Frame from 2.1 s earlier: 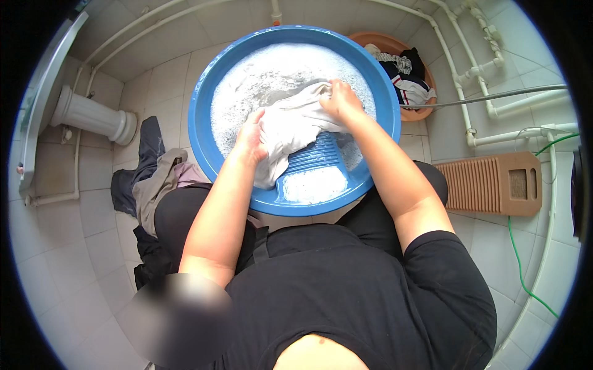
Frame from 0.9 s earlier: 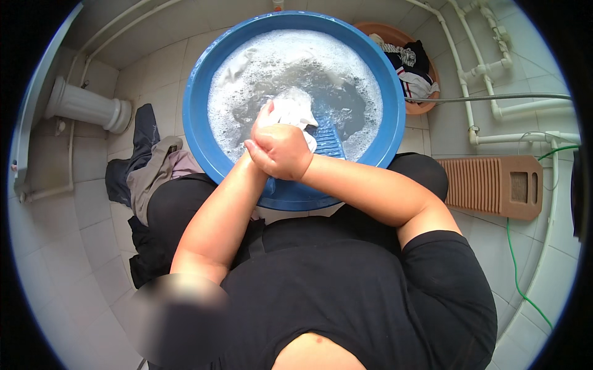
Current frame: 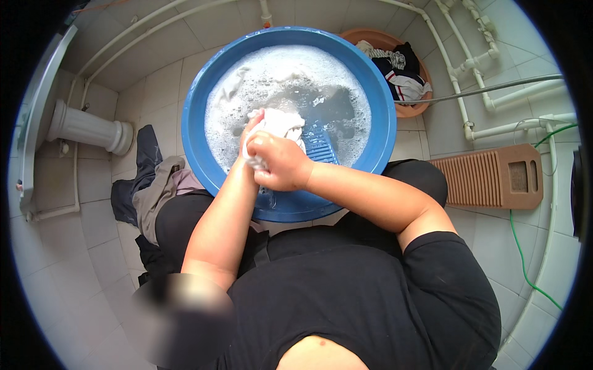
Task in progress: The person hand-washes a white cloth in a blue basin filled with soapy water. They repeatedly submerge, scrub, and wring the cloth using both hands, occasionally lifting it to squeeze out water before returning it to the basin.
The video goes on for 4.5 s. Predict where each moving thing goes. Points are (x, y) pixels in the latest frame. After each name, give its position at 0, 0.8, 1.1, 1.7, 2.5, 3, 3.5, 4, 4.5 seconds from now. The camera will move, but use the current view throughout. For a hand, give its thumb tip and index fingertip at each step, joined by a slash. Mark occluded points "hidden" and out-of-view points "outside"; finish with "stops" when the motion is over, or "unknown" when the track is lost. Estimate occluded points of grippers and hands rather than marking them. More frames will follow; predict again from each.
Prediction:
white cloth: (278, 128) (295, 129) (296, 127) (288, 133) (303, 154) (297, 143) (275, 147) (298, 148) (294, 142)
left hand: (259, 109)/(277, 111) (269, 116)/(270, 108) (262, 117)/(264, 113) (266, 117)/(284, 115) (295, 120)/(296, 112) (292, 151)/(278, 149) (246, 105)/(277, 114) (270, 116)/(285, 120) (252, 115)/(263, 113)
right hand: (256, 172)/(250, 154) (310, 97)/(326, 93) (316, 109)/(328, 102) (271, 133)/(277, 129) (293, 139)/(289, 124) (299, 127)/(307, 109) (263, 144)/(254, 133) (264, 140)/(270, 141) (296, 124)/(300, 106)

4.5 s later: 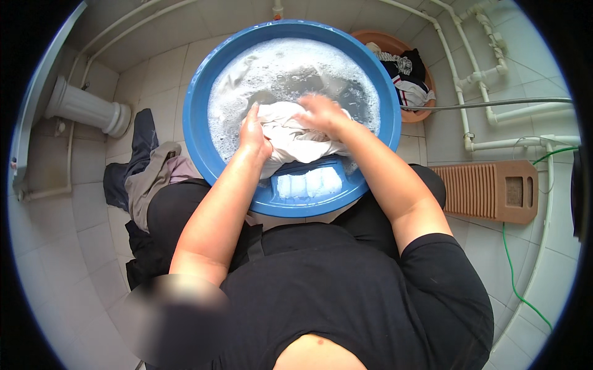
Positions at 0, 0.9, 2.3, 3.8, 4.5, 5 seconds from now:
white cloth: (296, 137) (313, 134) (302, 128) (296, 120) (298, 123) (297, 89)
left hand: (257, 105)/(267, 105) (269, 109)/(280, 115) (273, 109)/(286, 113) (281, 102)/(272, 93) (271, 148)/(251, 138) (233, 78)/(254, 68)
right hand: (300, 118)/(305, 100) (268, 138)/(273, 138) (260, 150)/(267, 147) (322, 83)/(327, 77) (306, 90)/(305, 85) (343, 56)/(345, 65)

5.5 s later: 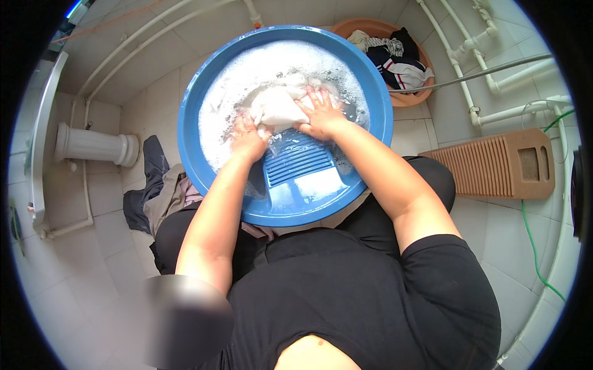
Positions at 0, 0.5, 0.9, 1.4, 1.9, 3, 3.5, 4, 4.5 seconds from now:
white cloth: (278, 105) (267, 107) (266, 86) (273, 119) (289, 135) (293, 154) (295, 161) (296, 172) (297, 166)
left hand: (270, 132)/(245, 110) (244, 111)/(239, 104) (227, 97)/(247, 75) (237, 114)/(256, 107) (271, 120)/(266, 123) (280, 124)/(279, 127) (279, 139)/(279, 144) (294, 167)/(289, 169) (283, 140)/(287, 150)
right hand: (296, 128)/(297, 101) (294, 129)/(301, 93) (293, 80)/(288, 78) (281, 117)/(270, 106) (293, 105)/(301, 104) (280, 140)/(294, 135) (283, 160)/(294, 147) (294, 189)/(297, 167) (285, 156)/(290, 152)

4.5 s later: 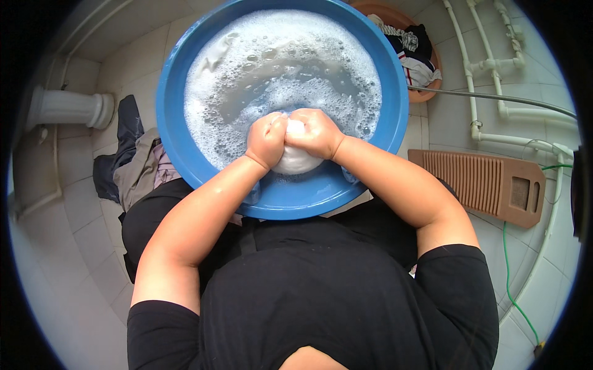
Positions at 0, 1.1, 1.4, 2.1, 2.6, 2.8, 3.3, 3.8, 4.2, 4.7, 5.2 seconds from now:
white cloth: (296, 150) (300, 61) (308, 57) (272, 70) (309, 89) (278, 82) (285, 125) (291, 146) (291, 129) stops
left hand: (284, 118)/(285, 129) (244, 93)/(233, 80) (283, 105)/(277, 78) (235, 101)/(232, 87) (270, 108)/(300, 63) (216, 89)/(255, 63) (261, 97)/(259, 92) (288, 124)/(279, 114) (278, 123)/(275, 121) (274, 118)/(271, 117) (275, 110)/(268, 106)
right hand: (285, 137)/(289, 132) (351, 49)/(347, 52) (309, 82)/(310, 63) (294, 92)/(302, 80) (330, 42)/(295, 50) (315, 58)/(293, 57) (295, 97)/(298, 97) (287, 123)/(293, 119) (291, 131)/(299, 120) (284, 118)/(293, 109) (286, 114)/(300, 101)

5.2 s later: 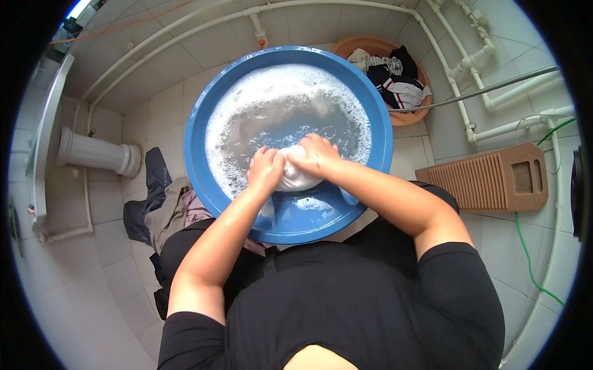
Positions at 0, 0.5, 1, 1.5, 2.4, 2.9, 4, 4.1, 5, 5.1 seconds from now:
white cloth: (296, 170) (294, 169) (297, 188) (297, 173) (292, 121) (284, 120) (289, 126) (288, 126) (284, 129) (287, 134)
left hand: (282, 155)/(277, 152) (282, 150)/(279, 151) (290, 170)/(288, 175) (285, 148)/(286, 154) (238, 137)/(236, 134) (279, 168)/(267, 145) (262, 140)/(253, 133) (278, 154)/(270, 140) (273, 150)/(257, 129) (274, 146)/(271, 129)
right hand: (291, 157)/(302, 144) (289, 154)/(298, 147) (293, 182)/(299, 177) (290, 158)/(297, 156) (337, 104)/(342, 99) (300, 112)/(299, 115) (326, 87)/(337, 84) (317, 104)/(328, 91) (294, 117)/(289, 107) (305, 123)/(301, 116)

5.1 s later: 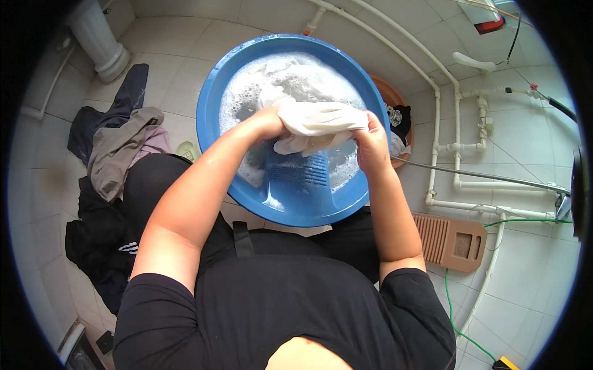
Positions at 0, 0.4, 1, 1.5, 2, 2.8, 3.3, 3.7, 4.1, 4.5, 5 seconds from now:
white cloth: (320, 123) (331, 130) (316, 136) (297, 164) (297, 161) (293, 159) (293, 167) (298, 165) (294, 171) (295, 161) (297, 110)
left hand: (298, 125)/(298, 110) (312, 112)/(344, 111) (293, 103)/(311, 111) (298, 148)/(289, 134) (295, 144)/(287, 147) (293, 133)/(287, 137) (296, 143)/(287, 150) (295, 166)/(290, 158) (294, 147)/(288, 155) (298, 136)/(290, 139) (258, 102)/(246, 96)
right hand: (348, 124)/(347, 116) (341, 124)/(322, 117) (335, 126)/(317, 117) (309, 157)/(314, 158) (301, 154)/(308, 149) (294, 148)/(296, 146) (294, 157)/(297, 159) (293, 185)/(304, 168) (291, 169)/(295, 164) (292, 157)/(298, 150) (343, 125)/(341, 133)

